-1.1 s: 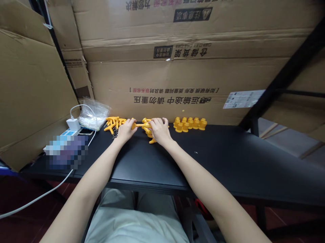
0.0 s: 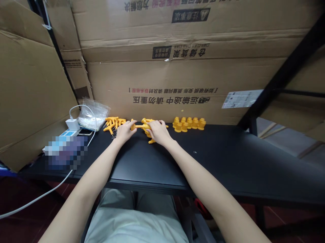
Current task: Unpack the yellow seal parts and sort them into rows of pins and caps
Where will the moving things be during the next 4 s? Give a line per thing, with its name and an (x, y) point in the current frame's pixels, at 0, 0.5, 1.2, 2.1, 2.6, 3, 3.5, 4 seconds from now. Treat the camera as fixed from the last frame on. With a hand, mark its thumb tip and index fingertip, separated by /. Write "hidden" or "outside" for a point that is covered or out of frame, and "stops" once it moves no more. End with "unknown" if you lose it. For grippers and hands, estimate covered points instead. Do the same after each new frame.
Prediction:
yellow T-handle pin: (133, 126) (125, 122) (117, 122) hidden hidden hidden hidden hidden
yellow flared cap: (147, 126) (150, 125) (151, 126) (174, 118) (193, 126) (192, 127) stops
left hand: (135, 128)/(136, 122) (125, 124)/(128, 120) (124, 126)/(123, 122) (123, 130)/(128, 125) (123, 130)/(129, 127) (124, 130)/(128, 129) (127, 131)/(129, 134) (122, 128)/(120, 125)
right hand: (148, 129)/(146, 126) (150, 127)/(148, 124) (151, 128)/(149, 124) (170, 117)/(173, 115) (190, 127)/(193, 127) (189, 130)/(190, 127) (190, 131)/(188, 130) (175, 122)/(172, 121)

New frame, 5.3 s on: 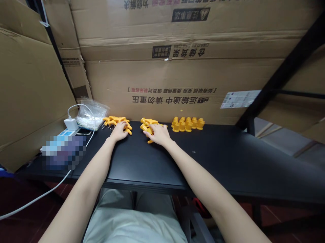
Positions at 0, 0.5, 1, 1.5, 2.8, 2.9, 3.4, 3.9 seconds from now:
yellow T-handle pin: hidden (145, 121) (140, 118) (134, 121) (132, 123) (132, 123) (127, 121) (118, 118)
yellow flared cap: hidden hidden (151, 123) (148, 124) (146, 128) (146, 127) (148, 126) (152, 125)
left hand: (126, 132)/(129, 127) (125, 132)/(129, 126) (132, 126)/(134, 116) (135, 125)/(137, 121) (132, 126)/(134, 122) (132, 126)/(134, 122) (128, 124)/(130, 121) (122, 124)/(121, 117)
right hand: (145, 131)/(149, 127) (147, 131)/(150, 128) (150, 126)/(149, 121) (150, 126)/(146, 123) (147, 130)/(146, 126) (148, 129)/(146, 126) (150, 128)/(147, 125) (152, 127)/(151, 125)

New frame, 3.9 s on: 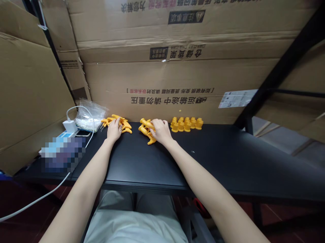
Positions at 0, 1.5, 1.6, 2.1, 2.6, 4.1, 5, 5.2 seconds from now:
yellow flared cap: (150, 126) (195, 126) stops
yellow T-handle pin: hidden hidden hidden hidden (134, 114) (132, 130) stops
yellow flared cap: hidden hidden hidden (156, 128) (145, 122) (147, 128) stops
left hand: (121, 125)/(120, 118) (125, 128)/(126, 124) (125, 127)/(127, 126) (127, 133)/(130, 130) (133, 126)/(135, 114) (135, 131)/(136, 125) (135, 133)/(135, 129) (135, 132)/(136, 128)
right hand: (151, 128)/(150, 125) (197, 129)/(197, 126) (192, 125)/(192, 122) (153, 129)/(154, 125) (149, 126)/(145, 120) (147, 130)/(145, 129) (148, 131)/(145, 129) (151, 129)/(147, 127)

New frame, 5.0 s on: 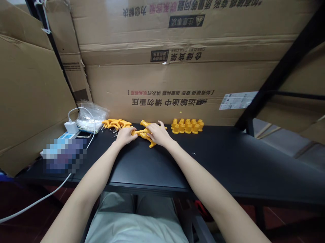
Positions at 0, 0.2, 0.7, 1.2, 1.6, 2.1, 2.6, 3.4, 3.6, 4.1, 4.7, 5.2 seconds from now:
yellow T-handle pin: (133, 133) (134, 132) (124, 124) (120, 120) (118, 122) hidden hidden hidden hidden hidden hidden hidden
yellow flared cap: (148, 131) (149, 129) (155, 126) (206, 125) (204, 128) (204, 129) (204, 129) stops
yellow T-handle pin: hidden hidden hidden hidden hidden hidden hidden hidden hidden (137, 130) (131, 126) (133, 128)
yellow flared cap: (144, 124) (144, 124) (144, 124) (144, 124) (144, 124) (144, 124) (144, 124) (146, 125) (148, 121) (151, 125) (146, 125) (147, 128)
left hand: (136, 134)/(136, 130) (136, 134)/(136, 129) (126, 128)/(127, 124) (125, 125)/(124, 117) (124, 129)/(120, 119) (122, 129)/(121, 122) (123, 128)/(123, 124) (127, 127)/(130, 126) (132, 127)/(134, 126) (141, 132)/(141, 126) (133, 128)/(133, 123) (134, 130)/(135, 124)
right hand: (149, 132)/(146, 130) (152, 130)/(148, 129) (154, 127)/(153, 125) (203, 124)/(206, 124) (199, 134)/(199, 132) (197, 134)/(196, 133) (198, 129)/(196, 126) (153, 132)/(151, 130) (153, 128)/(152, 127) (142, 127)/(144, 126) (148, 125)/(148, 124) (148, 131)/(145, 127)

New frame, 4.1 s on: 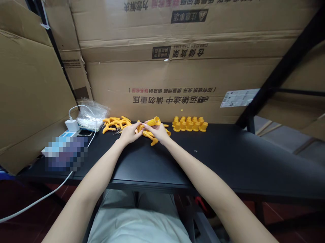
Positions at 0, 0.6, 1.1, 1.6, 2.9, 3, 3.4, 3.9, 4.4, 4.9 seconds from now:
yellow T-handle pin: (139, 128) (133, 124) (134, 126) (133, 126) (123, 123) hidden hidden hidden hidden hidden
yellow flared cap: (153, 122) (148, 123) (149, 125) (153, 125) (159, 122) (166, 120) (183, 126) (183, 128) stops
yellow T-handle pin: (154, 141) (154, 141) (154, 141) (154, 141) (154, 141) (154, 141) (154, 141) (154, 141) (154, 142) (147, 124)
yellow flared cap: (144, 132) (144, 132) (144, 132) (144, 132) (144, 132) (144, 132) (144, 132) (144, 132) (144, 132) (160, 119)
left hand: (142, 130)/(143, 124) (134, 126)/(135, 121) (136, 128)/(136, 122) (136, 129)/(135, 123) (126, 127)/(125, 122) (126, 127)/(126, 122) (127, 126)/(127, 126) (128, 127)/(127, 124) (128, 126)/(127, 122) (145, 130)/(145, 122)
right hand: (144, 124)/(146, 123) (150, 123)/(150, 122) (150, 129)/(147, 125) (156, 127)/(152, 125) (157, 124)/(158, 123) (163, 121)/(165, 120) (181, 128)/(186, 127) (169, 123)/(171, 122) (147, 135)/(145, 132) (150, 122)/(154, 118)

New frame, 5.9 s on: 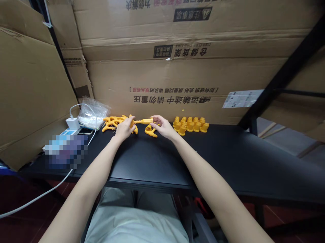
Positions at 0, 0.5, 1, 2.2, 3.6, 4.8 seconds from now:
yellow T-handle pin: (133, 122) (134, 126) (134, 127) (130, 121) (121, 120) hidden
yellow flared cap: (147, 122) (149, 126) (149, 128) (149, 125) (190, 128) (189, 130)
left hand: (134, 125)/(135, 117) (135, 129)/(138, 121) (136, 130)/(139, 123) (130, 123)/(133, 119) (124, 125)/(126, 122) (131, 131)/(132, 132)
right hand: (149, 123)/(150, 119) (148, 129)/(147, 125) (148, 131)/(147, 128) (148, 128)/(147, 125) (189, 125)/(190, 123) (164, 131)/(165, 128)

